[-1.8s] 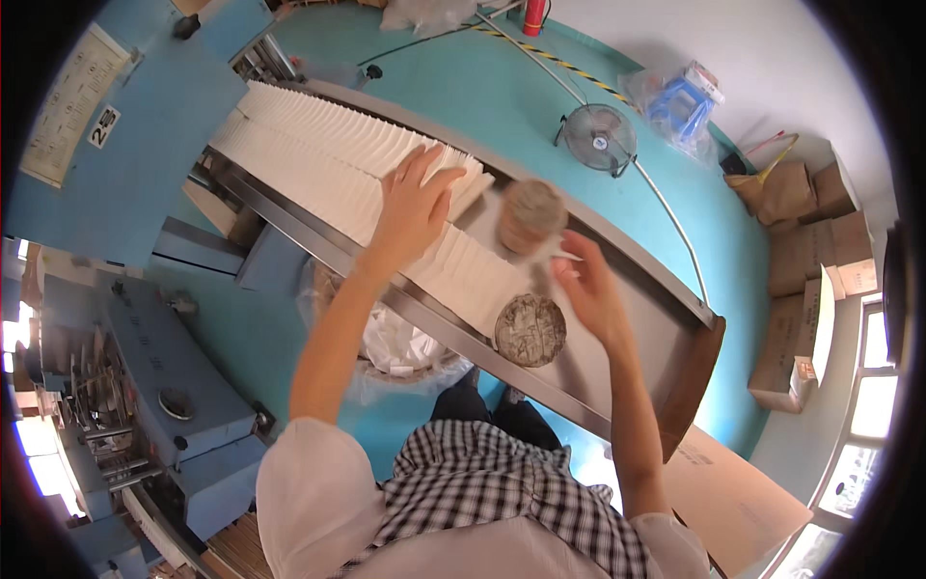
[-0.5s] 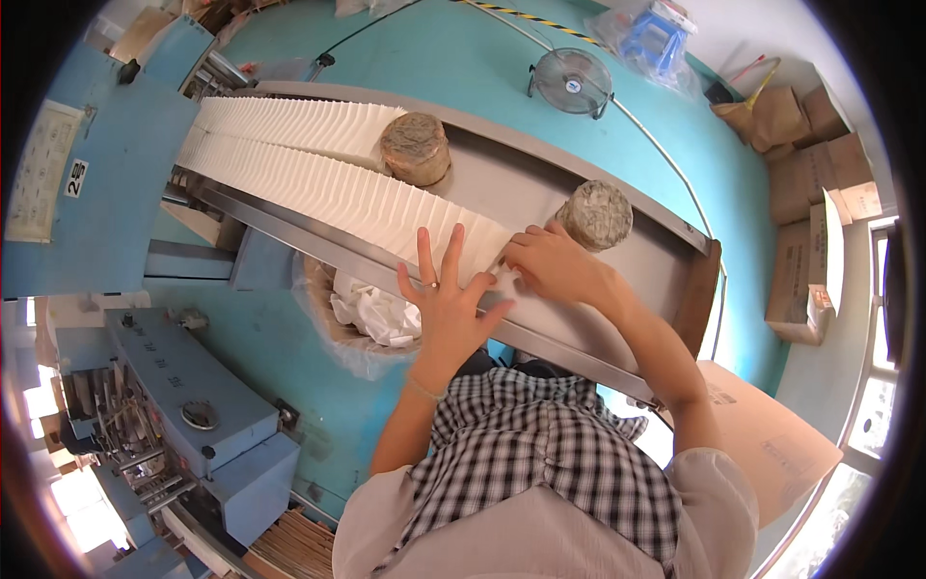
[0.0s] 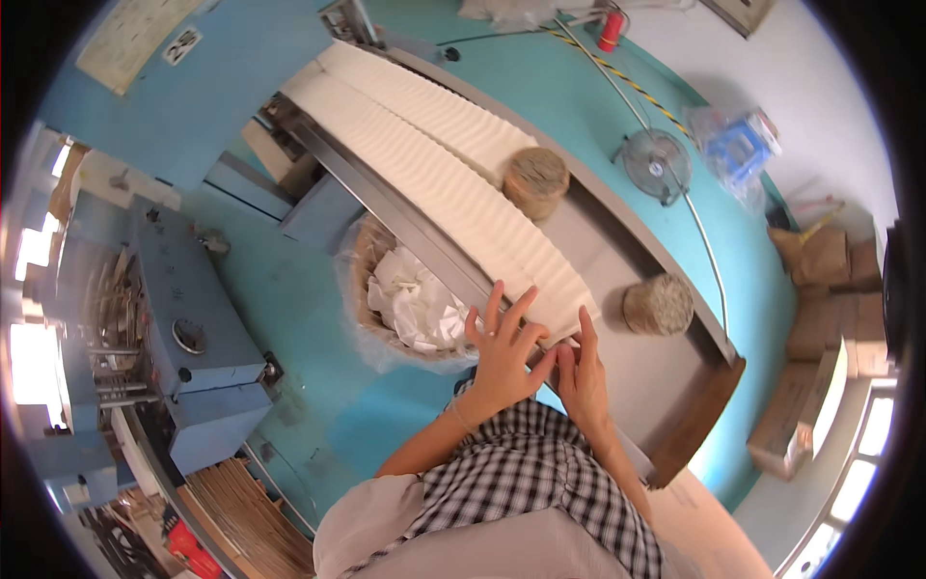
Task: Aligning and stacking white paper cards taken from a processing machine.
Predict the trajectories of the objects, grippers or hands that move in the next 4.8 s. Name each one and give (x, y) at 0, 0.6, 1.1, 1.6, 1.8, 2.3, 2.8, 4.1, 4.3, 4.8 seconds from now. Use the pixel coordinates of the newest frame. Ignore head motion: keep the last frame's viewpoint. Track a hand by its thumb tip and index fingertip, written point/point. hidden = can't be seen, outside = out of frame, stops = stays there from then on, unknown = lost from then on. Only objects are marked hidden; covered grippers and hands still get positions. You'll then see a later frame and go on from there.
long stack of folded white paper: (472, 216) (480, 207) (487, 221) (502, 214) (512, 231) (573, 328) (563, 326) (615, 573) (593, 576) (574, 575)
left hand: (548, 349)/(542, 335) (372, 129)/(334, 133) (380, 140)/(354, 133) (427, 136)/(406, 125) (433, 152)/(422, 144) (499, 255)/(498, 189) (508, 304)/(532, 245) (632, 531)/(670, 527) (623, 555)/(650, 545) (630, 548)/(657, 529)
right hand: (561, 350)/(585, 308) (551, 347)/(588, 305) (555, 349)/(607, 307) (579, 303)/(610, 265) (596, 316)/(609, 299) (659, 430)/(704, 405) (604, 408)/(651, 383) outside outside outside

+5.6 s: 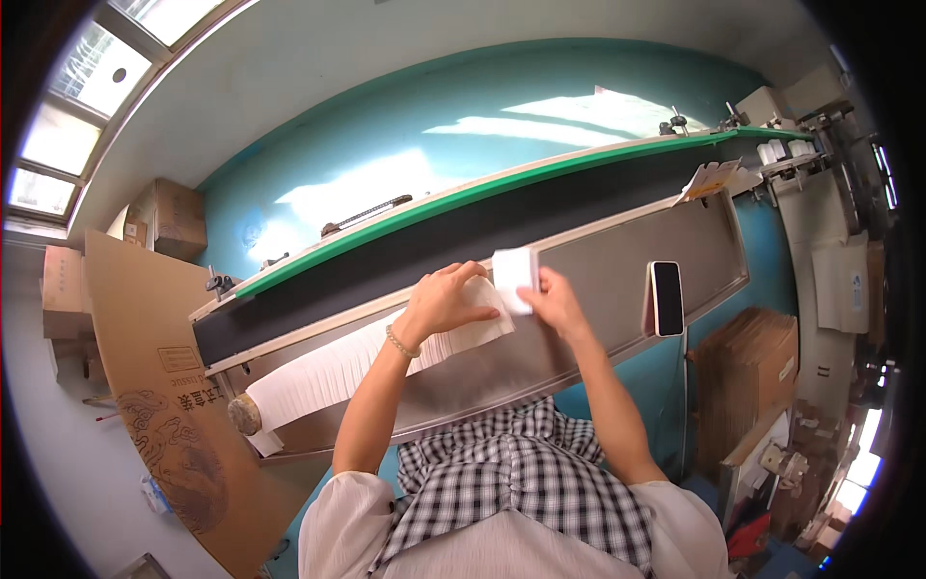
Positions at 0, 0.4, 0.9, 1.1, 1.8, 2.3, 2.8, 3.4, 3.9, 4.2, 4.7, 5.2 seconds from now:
long stack of folded white paper: (379, 356) (380, 356) (370, 357) (370, 358) (357, 364) (358, 360) (352, 366) (348, 367) (343, 369) (337, 370) stops
small white paper bundle: (515, 278) (571, 172) (571, 172) (571, 172) (571, 172) (571, 172) (571, 172) (571, 172) (571, 172) hidden hidden hidden
small white paper bundle: hidden hidden (475, 228) (543, 170) (543, 170) (543, 170) (543, 170) (543, 170) (543, 170) hidden hidden hidden
small white paper bundle: hidden hidden hidden hidden (445, 283) (529, 192) (529, 192) (529, 192) (529, 192) (529, 192) hidden hidden
small white paper bundle: hidden hidden hidden hidden hidden hidden hidden hidden hidden hidden (385, 275) (489, 208)
left hand: (498, 313)/(485, 272) (481, 330)/(472, 267) (480, 326)/(470, 272) (476, 327)/(465, 271) (468, 321)/(454, 277) (458, 334)/(446, 275) (449, 336)/(439, 278) (439, 342)/(428, 284) (429, 346)/(417, 285) (426, 343)/(414, 287) (419, 346)/(406, 295) (411, 350)/(397, 298)
right hand: (515, 280)/(515, 277) (492, 290)/(487, 291) (510, 252)/(506, 255) (474, 292)/(479, 290) (491, 277)/(491, 277) (478, 298)/(478, 298) (465, 302)/(466, 298) (460, 300)/(460, 299) (449, 303)/(448, 301) (452, 273)/(454, 275) (456, 278)/(456, 276) (441, 310)/(445, 306)

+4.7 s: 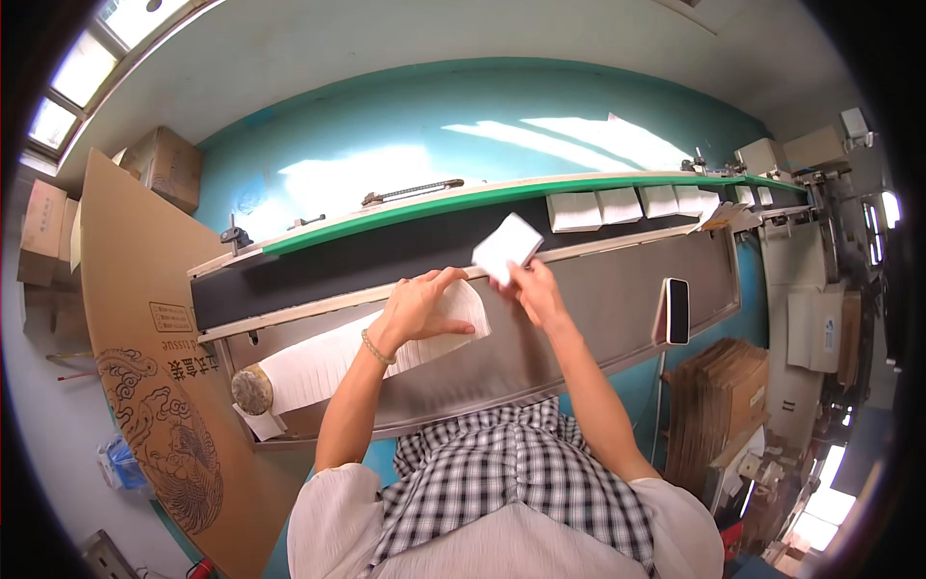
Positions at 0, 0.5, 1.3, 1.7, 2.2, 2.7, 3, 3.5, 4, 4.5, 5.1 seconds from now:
long stack of folded white paper: (373, 347) (369, 349) (364, 349) (365, 349) (361, 351) (354, 353) (352, 352) (351, 353) (350, 351) (346, 353) (339, 355)
small white paper bundle: (506, 248) (622, 207) (622, 207) (622, 207) (622, 207) hidden hidden hidden hidden hidden hidden
small white paper bundle: hidden hidden hidden hidden hidden (409, 302) (499, 239) stops
small white paper bundle: hidden hidden hidden hidden hidden hidden hidden (421, 253) (543, 233) stops
left hand: (469, 331)/(459, 279) (461, 334)/(449, 281) (452, 328)/(439, 280) (441, 336)/(431, 277) (442, 334)/(430, 284) (435, 335)/(421, 286) (430, 337)/(419, 281) (427, 338)/(411, 284) (417, 344)/(403, 283) (415, 340)/(400, 288) (404, 345)/(391, 295)
right hand: (505, 269)/(500, 269) (484, 299)/(484, 296) (464, 281)/(463, 280) (464, 295)/(457, 302) (476, 271)/(469, 273) (462, 287)/(459, 285) (432, 305)/(432, 297) (451, 272)/(450, 274) (432, 302)/(428, 310) (451, 269)/(447, 274) (435, 271)/(433, 274)

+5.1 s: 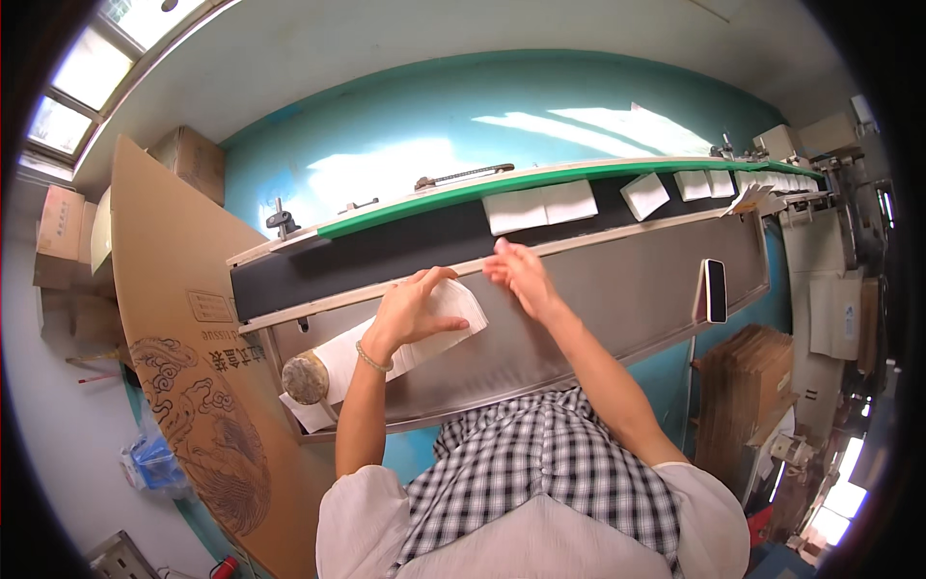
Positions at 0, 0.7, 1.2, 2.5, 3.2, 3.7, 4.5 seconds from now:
left hand: (465, 326)/(450, 277) (457, 327)/(439, 278) (446, 329)/(429, 280) (434, 335)/(416, 287) (433, 333)/(414, 294) (420, 342)/(403, 291) (414, 346)/(396, 302)
right hand: (491, 252)/(488, 257) (473, 294)/(471, 294) (459, 292)/(455, 301) (436, 305)/(434, 313) (536, 254)/(547, 246) (426, 308)/(425, 303) (427, 315)/(427, 315)

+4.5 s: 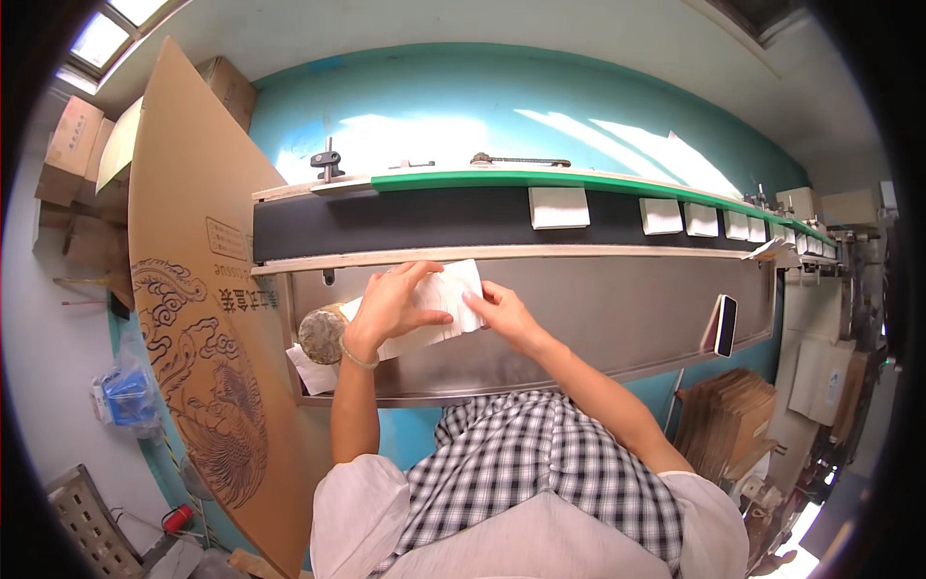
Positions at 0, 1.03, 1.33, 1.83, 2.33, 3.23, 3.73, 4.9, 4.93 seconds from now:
long stack of folded white paper: (411, 311) (427, 313) (427, 307) (442, 300) (436, 305) (466, 289) (461, 291) stops
small white paper bundle: hidden hidden (545, 277) (724, 222) (724, 222) (724, 222) (724, 222) hidden hidden
left hand: (447, 320)/(436, 271) (447, 335)/(380, 314) (464, 325)/(412, 277) (478, 318)/(420, 274) (475, 322)/(416, 274) (496, 303)/(435, 261) (502, 313)/(434, 261) (485, 312)/(431, 261) (484, 312)/(431, 260)
right hand: (463, 291)/(460, 291) (466, 301)/(469, 282) (494, 274)/(492, 263) (476, 284)/(470, 276) (472, 304)/(470, 294) (493, 276)/(488, 269) (503, 276)/(487, 280) (488, 286)/(491, 274) (489, 286)/(492, 272)

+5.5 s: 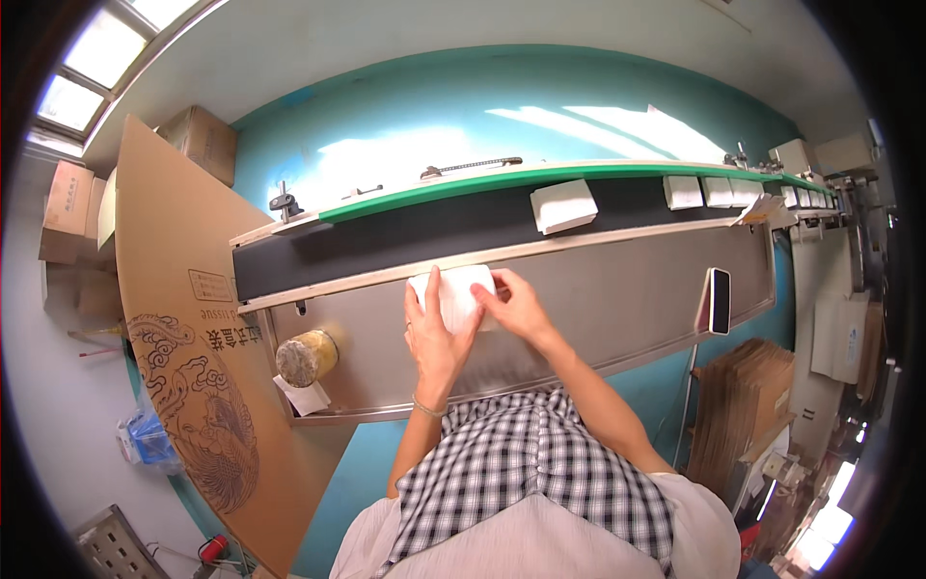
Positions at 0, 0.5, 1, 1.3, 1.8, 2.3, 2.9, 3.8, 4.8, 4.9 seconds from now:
long stack of folded white paper: (453, 297) (432, 301) (444, 304) (434, 303) (440, 304) (430, 307) (422, 310) (412, 242) hidden hidden
small white paper bundle: hidden (503, 247) (589, 202) (589, 202) (589, 202) (589, 202) (589, 202) (589, 202) hidden hidden
small white paper bundle: hidden hidden hidden (521, 211) (562, 215) (562, 215) (562, 215) (562, 215) hidden hidden
small white paper bundle: hidden hidden hidden hidden hidden (495, 248) (569, 207) (569, 207) hidden hidden
small white paper bundle: hidden hidden hidden hidden hidden hidden (470, 290) (570, 208) hidden hidden
left hand: (478, 313)/(430, 270) (464, 321)/(412, 273) (468, 320)/(404, 273) (463, 322)/(397, 278) (467, 321)/(393, 285) (454, 324)/(411, 292) (448, 325)/(411, 291) (411, 270)/(412, 243) (426, 342)/(420, 334) (436, 350)/(430, 343)
right hand: (476, 286)/(477, 277) (514, 250)/(511, 245) (464, 303)/(465, 293) (537, 234)/(533, 233) (463, 290)/(457, 286) (503, 256)/(500, 254) (469, 290)/(474, 281) (502, 260)/(492, 268) outside outside

